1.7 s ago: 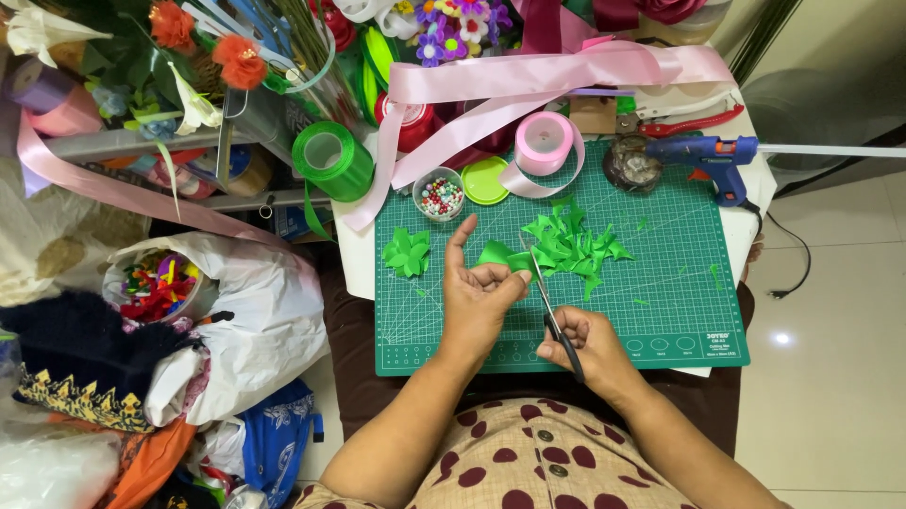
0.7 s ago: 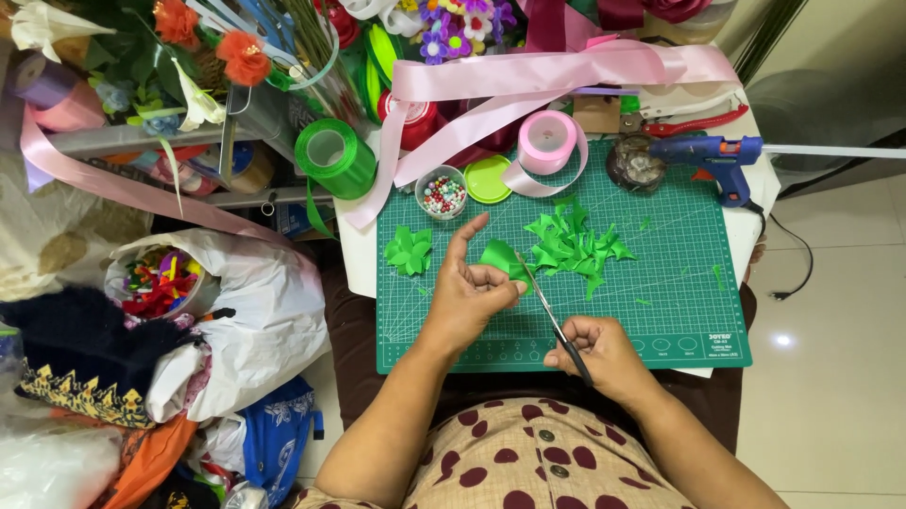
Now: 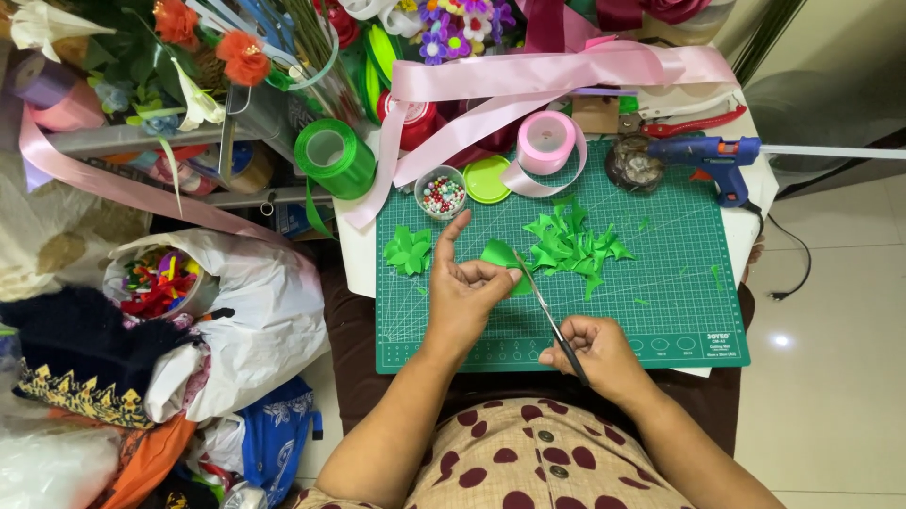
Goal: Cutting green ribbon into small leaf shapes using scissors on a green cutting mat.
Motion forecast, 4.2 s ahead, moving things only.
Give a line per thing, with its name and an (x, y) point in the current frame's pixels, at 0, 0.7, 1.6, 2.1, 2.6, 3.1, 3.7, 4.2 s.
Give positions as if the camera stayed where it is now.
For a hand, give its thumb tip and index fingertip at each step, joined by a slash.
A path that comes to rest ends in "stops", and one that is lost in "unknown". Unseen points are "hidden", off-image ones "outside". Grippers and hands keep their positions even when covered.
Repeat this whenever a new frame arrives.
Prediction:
black-handled scissors: (549, 314) (556, 316) (565, 323) (565, 319) (593, 270) (637, 266) (636, 263) (593, 282)
green ribbon piece, leaf-shaped: (520, 280) (529, 291) (526, 296) (527, 294) (562, 306) (561, 294) (559, 292) (536, 267)
left hand: (516, 275)/(465, 216) (532, 289)/(486, 216) (530, 296)/(503, 211) (530, 291)/(505, 210) (565, 312)/(544, 219) (558, 323)/(509, 223) (552, 291)/(501, 232) (538, 274)/(481, 223)
right hand: (535, 355)/(553, 354) (544, 356)/(558, 353) (559, 363)/(580, 357) (561, 357)/(583, 356) (569, 299)/(567, 318) (560, 296)/(580, 292) (564, 287)/(588, 284) (558, 333)/(556, 306)

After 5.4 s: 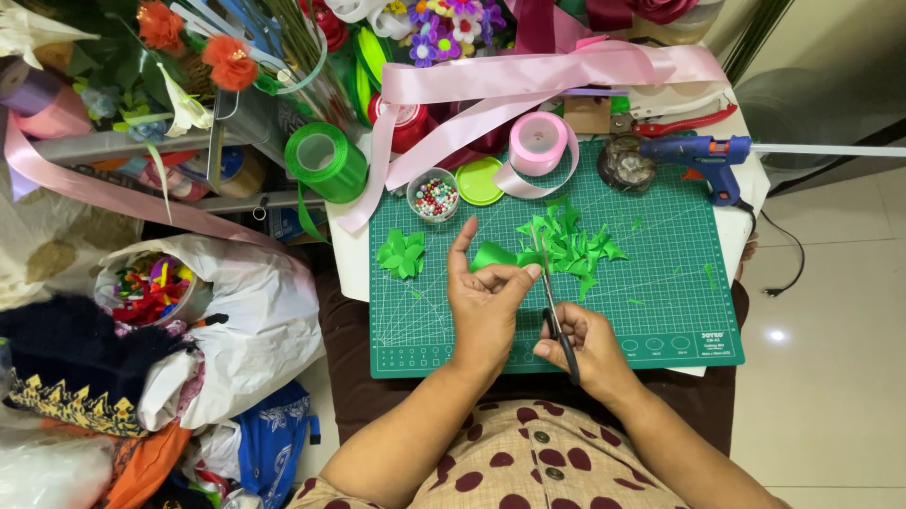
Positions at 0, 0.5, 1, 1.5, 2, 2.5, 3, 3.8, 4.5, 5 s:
black-handled scissors: (552, 304) (550, 303) (551, 304) (554, 308) (555, 311) (558, 312) (561, 313) (569, 315) (614, 249) (623, 245)
green ribbon piece, leaf-shaped: (528, 262) (524, 262) (526, 264) (526, 260) (531, 269) (531, 268) (534, 271) (538, 271) (556, 275) (555, 275)
left hand: (536, 269)/(470, 221) (532, 270)/(469, 220) (532, 275)/(476, 223) (527, 268)/(469, 221) (535, 276)/(475, 218) (534, 277)/(484, 207) (537, 281)/(496, 202) (540, 277)/(510, 195) (551, 275)/(543, 245) (549, 274)/(538, 237)
right hand: (530, 345)/(540, 337) (533, 344)/(545, 340) (537, 348)/(551, 347) (536, 350)/(552, 347) (537, 354)/(549, 347) (542, 354)/(558, 352) (551, 355)/(570, 354) (560, 350)/(581, 350) (573, 283)/(576, 286) (561, 281)/(581, 279)

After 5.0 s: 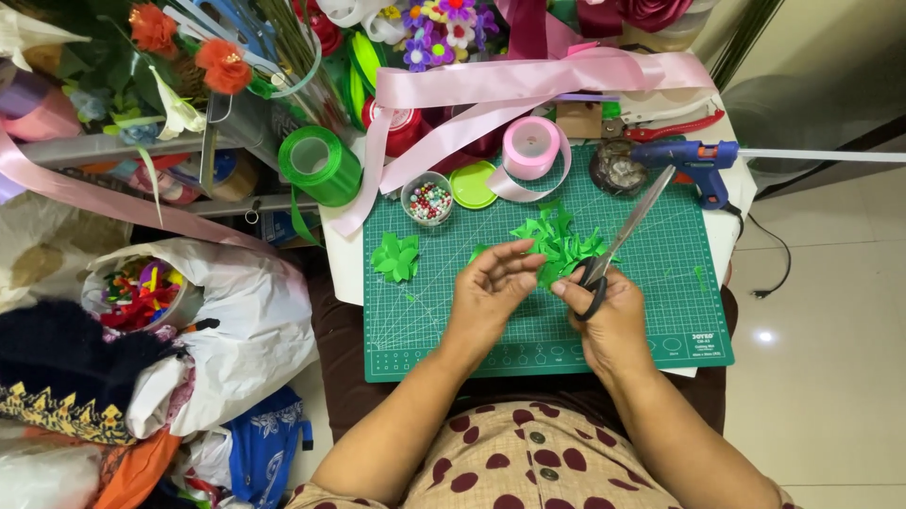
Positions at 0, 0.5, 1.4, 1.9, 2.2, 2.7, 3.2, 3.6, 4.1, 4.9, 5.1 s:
black-handled scissors: (614, 247) (601, 248) (604, 250) (613, 249) (612, 249) (603, 261) (588, 261) (586, 261) (581, 264) (526, 261) (561, 253)
green ribbon piece, leaf-shaped: (548, 277) (544, 285) (536, 283) (541, 286) (537, 284) (396, 257) (402, 256) (392, 257) stops
left hand: (542, 277)/(531, 240) (536, 282)/(528, 237) (530, 273)/(518, 243) (541, 289)/(521, 248) (531, 282)/(518, 253) (384, 259)/(382, 247) (400, 264)/(384, 248) (471, 278)/(454, 259) (480, 284)/(466, 271) (473, 272)/(466, 271) (470, 272)/(468, 275)
right hand: (553, 283)/(573, 282) (546, 292)/(559, 290) (544, 289)/(558, 286) (549, 284)/(571, 281) (549, 284)/(570, 281) (556, 293)/(574, 289) (548, 304)/(565, 294) (547, 300)/(563, 291) (546, 302)/(563, 293) (504, 292)/(514, 275) (537, 288)/(549, 274)

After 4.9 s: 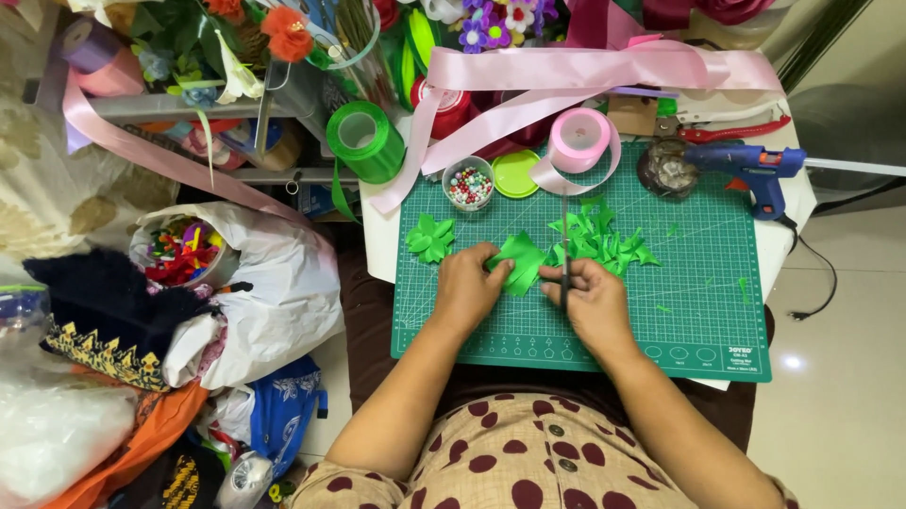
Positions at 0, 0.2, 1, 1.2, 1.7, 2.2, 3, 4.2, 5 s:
black-handled scissors: (565, 257) (602, 252) (637, 253) (636, 249) (626, 238) (624, 227) (615, 234) (614, 242) (615, 227)
green satin ribbon square: (520, 262) (517, 260) (563, 274) (579, 272) (570, 271) (564, 269) (563, 274) (564, 285) (562, 285)
left hand: (510, 263)/(503, 261) (507, 263)/(504, 265) (540, 287)/(534, 256) (570, 298)/(563, 257) (565, 285)/(559, 255) (557, 267)/(552, 245) (559, 278)/(553, 257) (552, 285)/(556, 273) (548, 275)/(560, 261)
right hand: (539, 286)/(551, 270) (574, 286)/(587, 273) (576, 285)/(600, 278) (574, 282)/(598, 273) (572, 272)/(596, 262) (567, 263)/(592, 254) (572, 267)/(591, 261) (573, 277)/(588, 266) (582, 253)/(589, 266)

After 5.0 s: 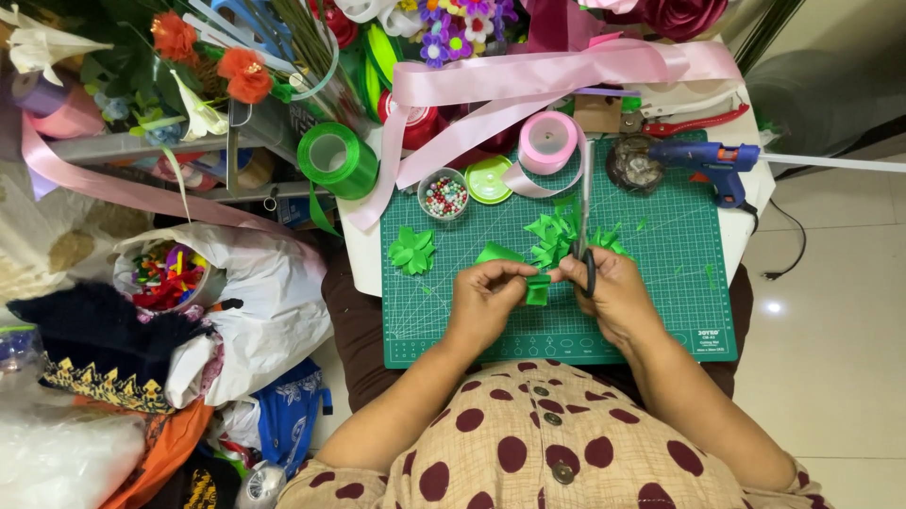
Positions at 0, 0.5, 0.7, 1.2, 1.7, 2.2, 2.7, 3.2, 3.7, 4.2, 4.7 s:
black-handled scissors: (585, 229) (574, 228) (576, 227) (582, 228) (593, 231) (583, 238) (587, 237) (581, 226) (575, 237) (573, 255) (567, 293)
green satin ribbon square: (538, 288) (540, 290) (541, 289) (539, 286) (540, 284) (542, 298) (539, 294) (550, 270) (544, 284) (534, 284) (541, 262)
left hand: (524, 279)/(535, 265) (526, 284)/(541, 272) (526, 282)/(543, 274) (526, 277)/(533, 253) (535, 285)/(514, 239) (539, 299)/(523, 236) (534, 295)/(514, 232) (538, 272)/(557, 258) (546, 287)/(519, 230) (537, 279)/(503, 220) (540, 252)/(494, 204)
right hand: (555, 256)/(563, 268) (544, 275)/(554, 273) (545, 277)/(556, 270) (544, 277)/(558, 267) (543, 273)/(560, 263) (538, 286)/(555, 269) (541, 282)/(557, 267) (544, 262)/(555, 271) (538, 284)/(552, 271) (546, 296)/(556, 287) (548, 331)/(550, 322)

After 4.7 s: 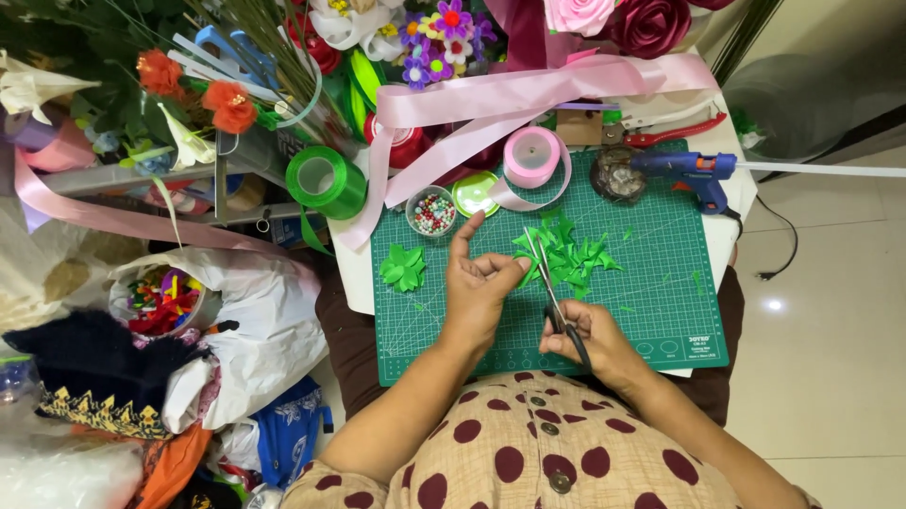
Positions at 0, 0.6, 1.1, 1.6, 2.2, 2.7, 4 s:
black-handled scissors: (555, 303) (557, 297) (557, 298) (601, 250) (602, 244) (608, 241) (596, 244)
green satin ribbon square: (528, 273) (534, 270) (535, 269) (550, 291) (551, 291) (545, 274) (542, 286)
left hand: (526, 264)/(480, 217) (534, 267)/(486, 220) (533, 265)/(484, 220) (547, 299)/(510, 212) (548, 298)/(501, 221) (539, 280)/(482, 229) (533, 288)/(492, 237)
right hand: (538, 341)/(540, 332) (540, 334)/(544, 332) (541, 330)/(551, 336) (552, 294)/(565, 280) (550, 284)/(565, 270) (548, 269)/(567, 265) (544, 284)/(560, 275)

